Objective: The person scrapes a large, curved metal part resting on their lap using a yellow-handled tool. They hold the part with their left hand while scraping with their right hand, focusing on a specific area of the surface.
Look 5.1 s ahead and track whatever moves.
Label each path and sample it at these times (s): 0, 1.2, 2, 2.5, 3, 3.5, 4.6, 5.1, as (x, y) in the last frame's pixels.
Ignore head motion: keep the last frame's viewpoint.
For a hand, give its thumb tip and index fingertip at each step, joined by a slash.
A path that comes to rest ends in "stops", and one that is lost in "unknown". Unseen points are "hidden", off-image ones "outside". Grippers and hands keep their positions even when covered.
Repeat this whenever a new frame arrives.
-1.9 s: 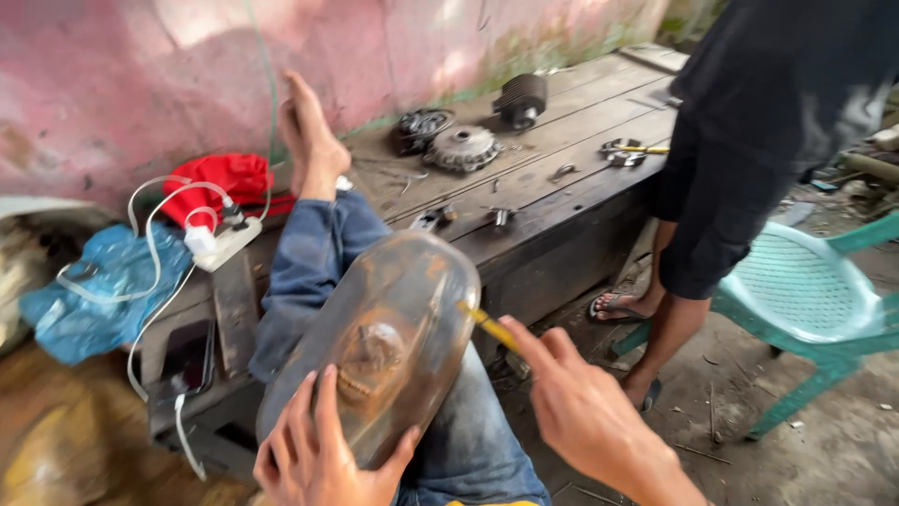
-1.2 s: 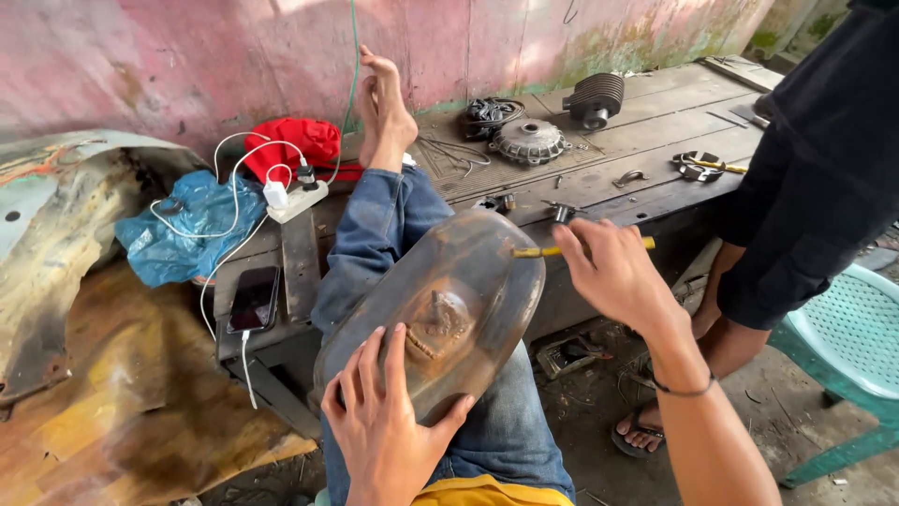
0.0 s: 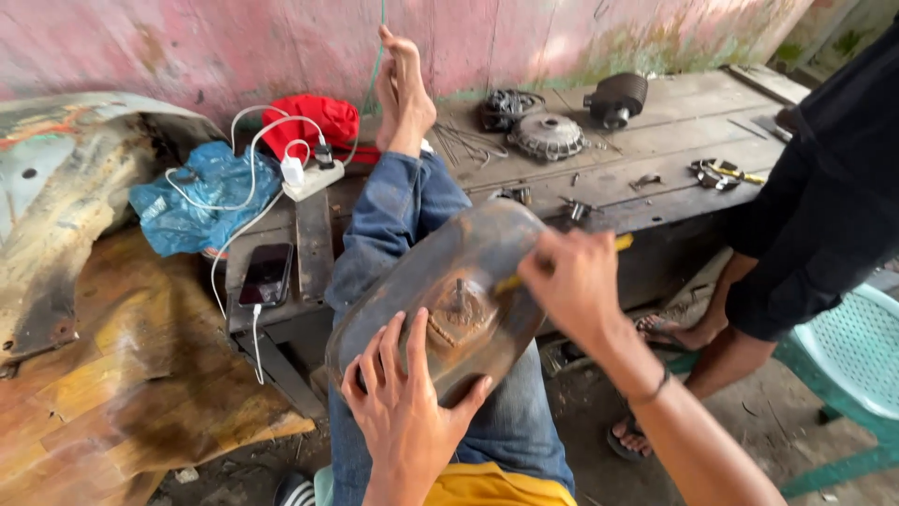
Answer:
yellow-handled scraping tool: (563, 264) (583, 224) (583, 215) (578, 216) (570, 220) (559, 233) (593, 241) (593, 253)
left hand: (486, 377)/(420, 312) (460, 358)/(420, 317) stops
right hand: (542, 256)/(550, 279) (559, 213)/(571, 232) (552, 207)/(569, 223) (549, 209)/(565, 226) (539, 209)/(549, 234) (531, 218)/(537, 246) (562, 227)/(572, 251) (567, 238)/(580, 261)

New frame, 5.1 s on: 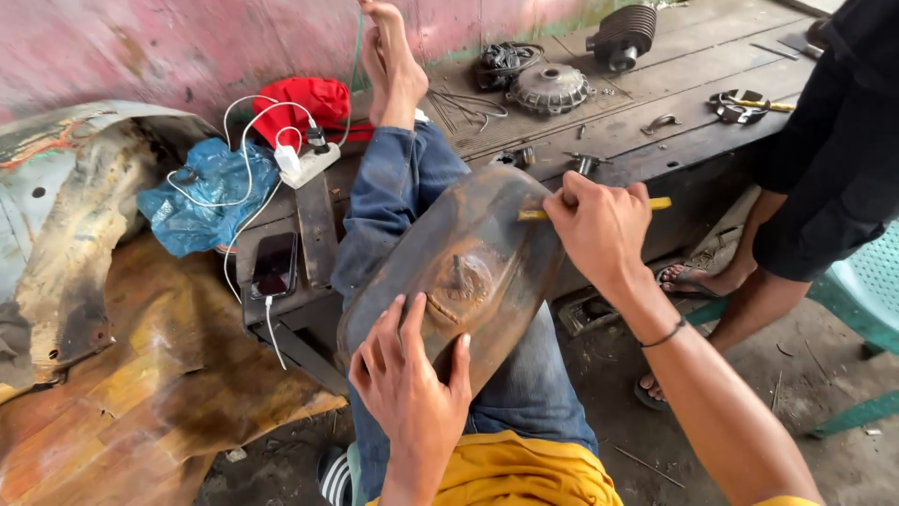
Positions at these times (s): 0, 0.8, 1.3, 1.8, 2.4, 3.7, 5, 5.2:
yellow-handled scraping tool: (594, 209) (589, 198) (589, 184) (571, 184) (535, 223) (571, 238) (589, 198) (593, 184)
right hand: (566, 197)/(581, 220) (556, 185)/(565, 210) (552, 174)/(576, 193) (531, 172)/(551, 195) (495, 211)/(512, 239) (538, 226)/(547, 248) (555, 193)/(566, 214) (564, 179)/(581, 197)

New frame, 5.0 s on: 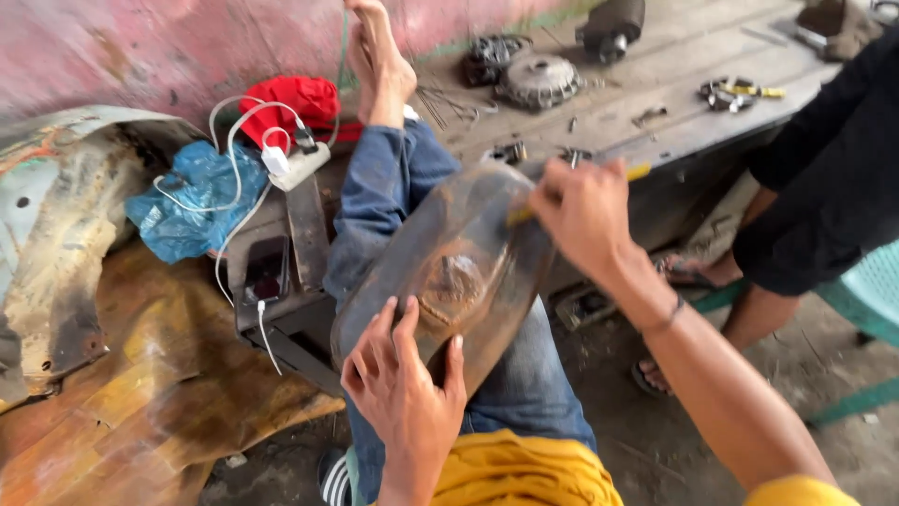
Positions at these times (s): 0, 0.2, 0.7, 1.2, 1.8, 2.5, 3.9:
yellow-handled scraping tool: (579, 194) (582, 180) (570, 175) (567, 201) (560, 218) (549, 239) (574, 176)
right hand: (544, 189)/(556, 211) (554, 176)/(570, 193) (532, 171)/(541, 194) (529, 190)/(550, 220) (529, 225)/(548, 239) (522, 237)/(535, 260) (550, 172)/(574, 186)

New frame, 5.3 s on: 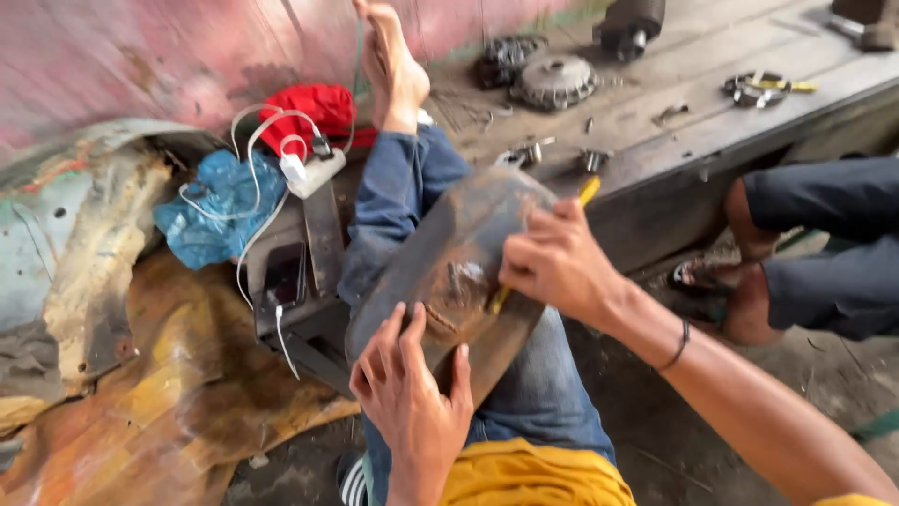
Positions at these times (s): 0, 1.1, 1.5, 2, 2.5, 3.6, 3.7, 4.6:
yellow-handled scraping tool: (545, 245) (583, 216) (565, 234) (584, 218) (600, 176) (550, 182) (548, 196) (591, 195)
right hand: (507, 250)/(532, 274) (542, 221)/(559, 231) (531, 239)/(538, 257) (541, 219)/(560, 227) (563, 179)/(581, 193) (504, 185)/(528, 202) (506, 200)/(521, 211) (549, 188)/(550, 209)

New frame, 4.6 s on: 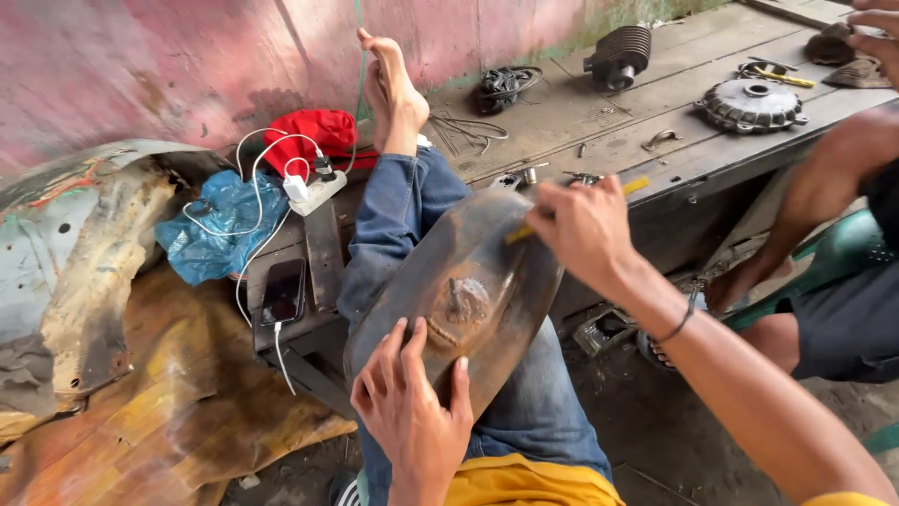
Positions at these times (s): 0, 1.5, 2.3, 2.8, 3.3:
rusty curved metal tank: (457, 304) (457, 305) (457, 311) (468, 318) (470, 332)
yellow-handled scraping tool: (577, 209) (629, 226) (641, 313) (617, 288) (556, 251)
left hand: (460, 358)/(422, 324) (450, 363)/(412, 329) (382, 323)/(362, 290) (432, 367)/(386, 294) (460, 402)/(400, 314)
right hand: (538, 203)/(538, 223) (639, 200)/(651, 235) (640, 293)/(622, 309) (623, 293)/(612, 295) (583, 264)/(594, 273)

